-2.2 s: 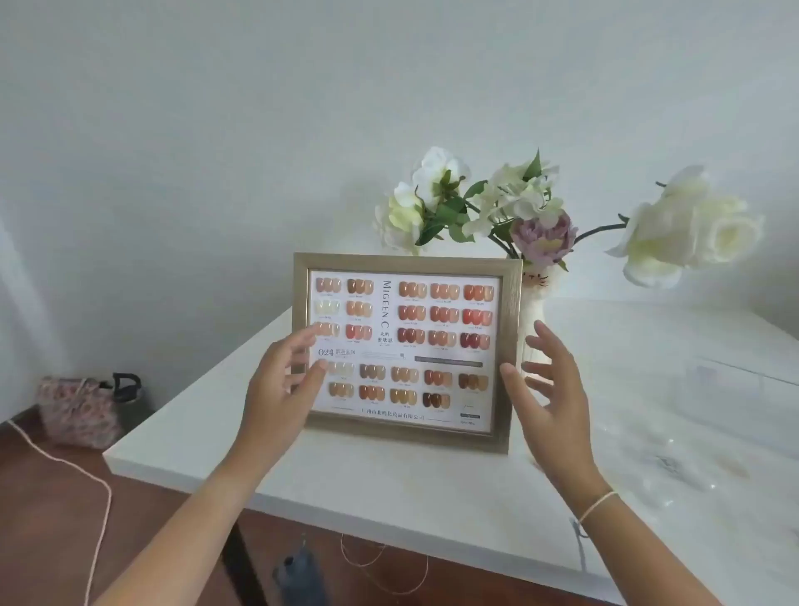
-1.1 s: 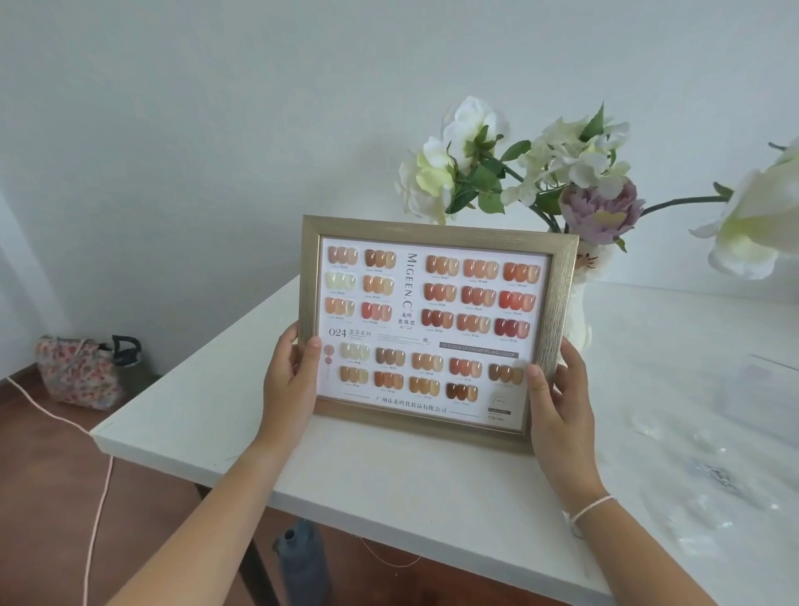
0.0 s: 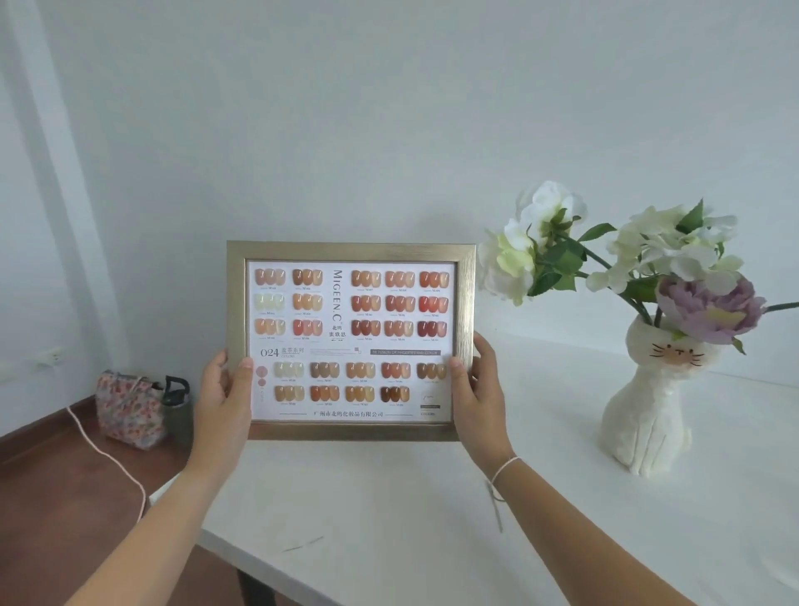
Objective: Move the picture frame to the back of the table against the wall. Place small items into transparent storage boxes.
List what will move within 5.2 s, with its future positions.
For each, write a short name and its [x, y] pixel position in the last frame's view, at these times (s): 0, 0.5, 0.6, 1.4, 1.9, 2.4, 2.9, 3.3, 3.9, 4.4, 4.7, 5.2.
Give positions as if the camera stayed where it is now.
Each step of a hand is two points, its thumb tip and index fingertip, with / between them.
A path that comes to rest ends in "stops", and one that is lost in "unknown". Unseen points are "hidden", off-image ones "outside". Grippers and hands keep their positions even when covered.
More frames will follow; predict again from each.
gold picture frame with nail color chart: [351, 340] [343, 284] [358, 286] [453, 299] [463, 306] stops
left hand: [246, 361]/[249, 346] [262, 300]/[260, 289] [282, 301]/[281, 290] [389, 308]/[387, 300] [399, 312]/[397, 303] [400, 314]/[399, 305] [402, 317]/[400, 306] [392, 318]/[378, 308] [381, 366]/[374, 350] [462, 446]/[465, 422] [594, 503]/[603, 480] outside/[751, 599]
right hand: [450, 356]/[459, 332] [420, 293]/[427, 276] [430, 294]/[437, 277] [518, 314]/[523, 304] [529, 322]/[535, 307] [531, 328]/[538, 315] [530, 330]/[538, 318] [534, 335]/[554, 322] [521, 394]/[535, 368] [566, 502]/[565, 450] [724, 551]/[704, 495] [763, 564]/[732, 518]

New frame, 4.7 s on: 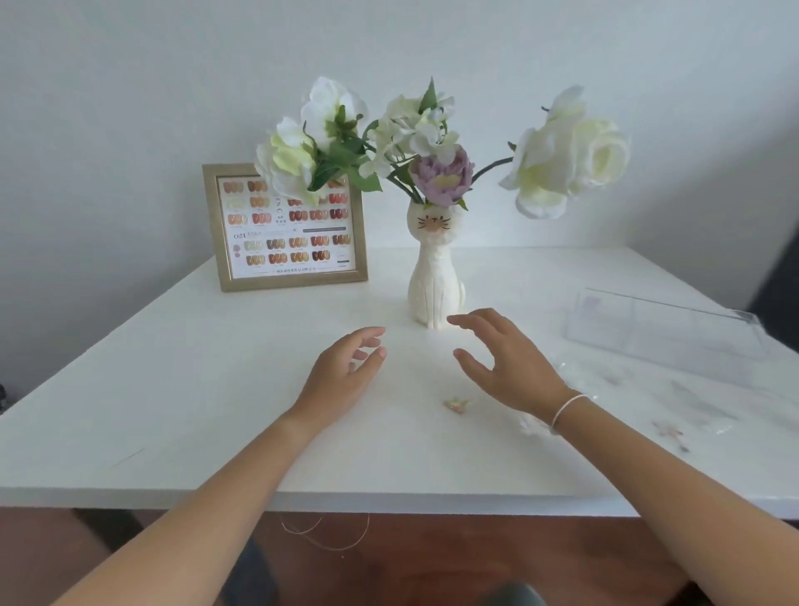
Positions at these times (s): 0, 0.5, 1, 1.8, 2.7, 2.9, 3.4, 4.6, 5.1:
small bag of gold charms: [457, 405] [460, 403] [462, 401] [583, 290] [581, 325] stops
small bag of white beads: hidden hidden [516, 336] [639, 295] [606, 305] [603, 331] stops
small bag of silver charms: [556, 384] [556, 384] [556, 384] [556, 384] [556, 384] [556, 384] [556, 384] [621, 286] [603, 316]
small bag of pearls: hidden [528, 427] [528, 427] [528, 427] [528, 427] [528, 427] [529, 429] [503, 409] [505, 409]
left hand: [381, 349]/[388, 332] [473, 394]/[482, 378] [469, 386]/[475, 389] [572, 267]/[582, 270] [561, 296]/[583, 295] [551, 329]/[571, 330] [536, 426]/[536, 402] [504, 410]/[508, 398] [506, 406]/[515, 405]
right hand: [456, 351]/[448, 319] [495, 357]/[483, 336] [505, 344]/[489, 336] [639, 299]/[640, 295] [606, 291]/[597, 294] [602, 297]/[596, 302] [545, 372]/[529, 362] [626, 275]/[627, 264] [615, 299]/[606, 292]

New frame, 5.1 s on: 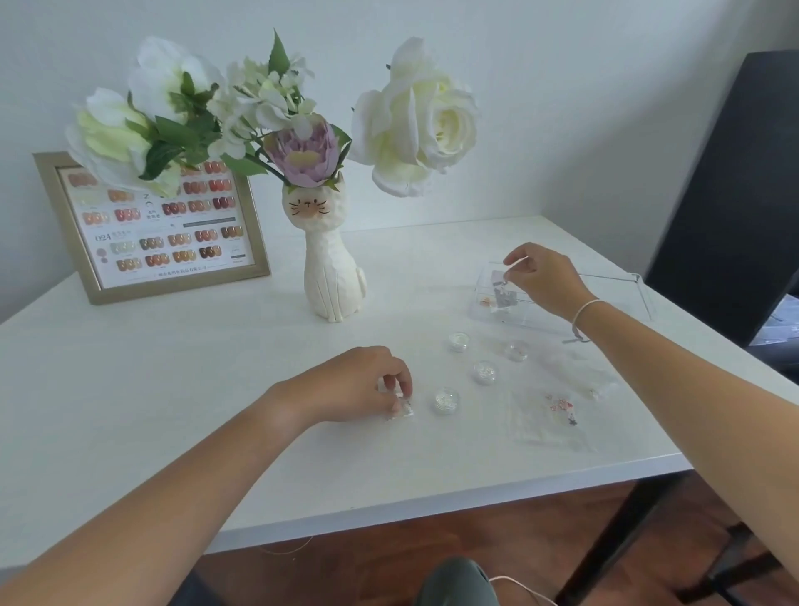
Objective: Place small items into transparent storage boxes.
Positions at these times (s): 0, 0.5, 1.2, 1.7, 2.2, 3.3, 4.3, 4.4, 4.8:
small bag of pearls: [401, 405] [398, 398] [470, 282] [494, 275] [495, 292] stops
small round clear jar: [458, 341] [458, 341] [458, 341] [458, 341] [458, 341] [458, 340] [523, 269] [541, 267] [548, 283]
small round clear jar: [517, 351] [517, 351] [517, 351] [517, 351] [517, 351] [517, 351] [603, 273] stops
left hand: [403, 401]/[412, 399] [397, 393]/[410, 390] [467, 275]/[478, 267] [493, 259]/[505, 253] [490, 270]/[507, 274] [467, 347]/[481, 335] [531, 271]/[533, 269] [545, 268]/[547, 266] [546, 284]/[550, 281]
right hand: [514, 273]/[505, 267] [528, 279]/[520, 276] [611, 309]/[612, 292] [607, 316]/[608, 300] [605, 316]/[608, 305] [560, 329]/[557, 310] [594, 274]/[595, 263] [601, 270]/[600, 260] [595, 267]/[597, 260]

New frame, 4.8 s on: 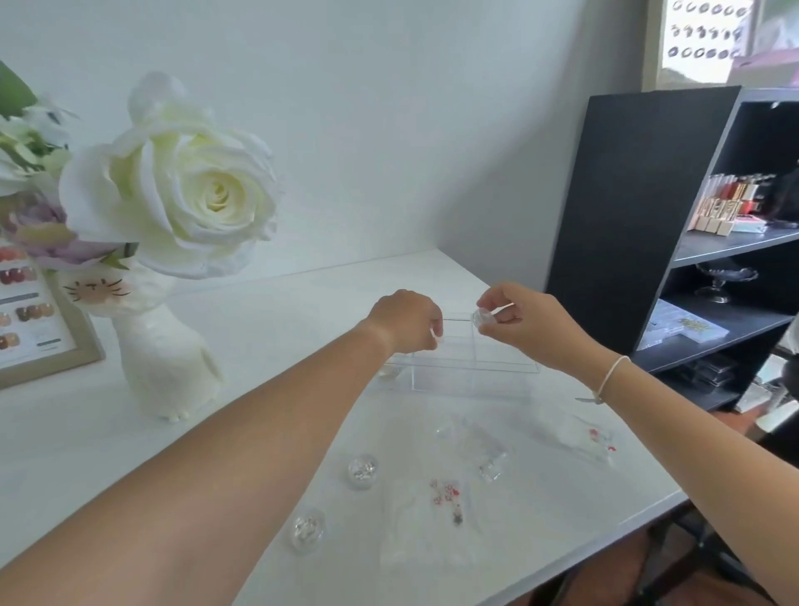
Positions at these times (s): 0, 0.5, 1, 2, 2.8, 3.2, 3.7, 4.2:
small round clear jar: [483, 319] [460, 326] hidden hidden hidden hidden hidden hidden
small round clear jar: [362, 470] [362, 470] [362, 470] [362, 474] [443, 345] [448, 362] hidden hidden
small round clear jar: [307, 530] [307, 530] [307, 530] [307, 528] [377, 397] [421, 332] [428, 354] [431, 364]
left hand: [434, 337]/[438, 331] [431, 334]/[430, 330] [379, 361]/[394, 363] [313, 553]/[328, 522] [387, 408]/[389, 395] [424, 338]/[426, 327] [430, 355]/[433, 347] [433, 356]/[435, 353]
right hand: [475, 319]/[477, 310] [452, 327]/[461, 322] [446, 343]/[452, 336] [354, 487]/[352, 469] [446, 347]/[451, 341] [446, 356]/[451, 351] [488, 339]/[492, 346] [516, 344]/[516, 349]

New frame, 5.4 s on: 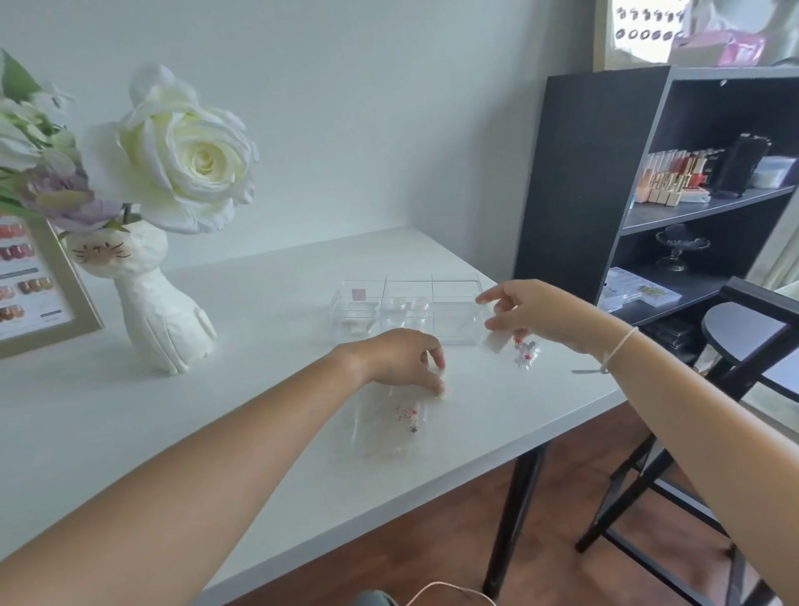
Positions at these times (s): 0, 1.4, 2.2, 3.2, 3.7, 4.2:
clear bag of red and white charms: [512, 346] [453, 316] [453, 316] hidden hidden hidden
clear bag of pale charms: [433, 372] [363, 343] [362, 317] [452, 290] [455, 320] [455, 320]
square clear bag of red and dark charms: [390, 425] [390, 425] [440, 376] [524, 274] [511, 282] [479, 275]
left hand: [450, 391]/[445, 368] [384, 320]/[373, 317] [358, 293]/[377, 294] [441, 272]/[456, 265] [443, 281]/[452, 271] [391, 271]/[398, 263]
right hand: [485, 325]/[475, 306] [430, 346]/[433, 354] [448, 384]/[437, 367] [531, 271]/[535, 251] [517, 277]/[519, 256] [468, 278]/[471, 259]

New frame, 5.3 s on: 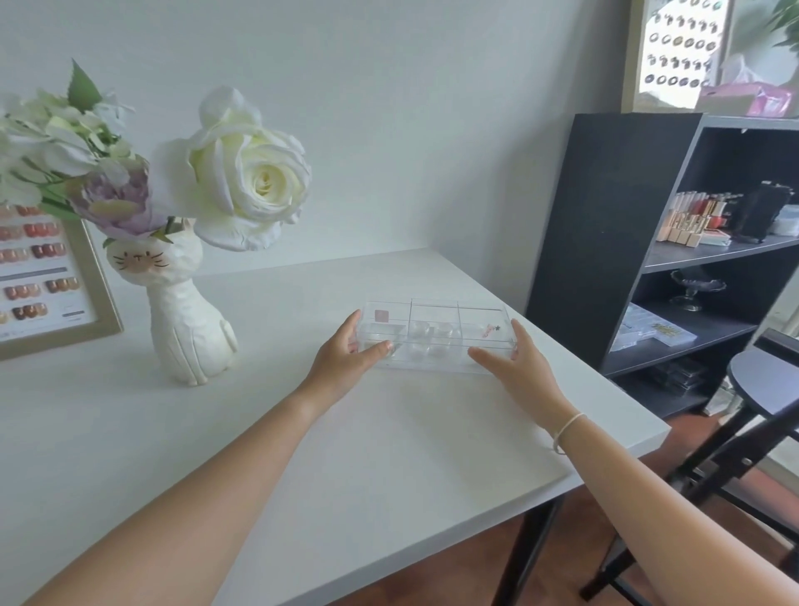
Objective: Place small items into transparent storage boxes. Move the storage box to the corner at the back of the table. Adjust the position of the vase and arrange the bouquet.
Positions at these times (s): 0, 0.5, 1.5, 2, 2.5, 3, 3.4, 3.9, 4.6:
clear compartment storage box: [434, 337] [427, 320] [382, 261] stops
left hand: [390, 340]/[360, 305] [373, 326]/[347, 298] [344, 271]/[322, 257] [344, 266]/[337, 271] [344, 267]/[324, 258] [342, 289]/[323, 272] [280, 346]/[275, 318] [107, 376]/[116, 356] [166, 343]/[167, 308]
right hand: [472, 346]/[513, 315] [468, 330]/[496, 299] [412, 261]/[428, 241] [410, 257]/[423, 238] [409, 261]/[427, 240] [410, 275]/[431, 250] [352, 327]/[368, 291] [246, 366]/[265, 321] [187, 351]/[211, 304]

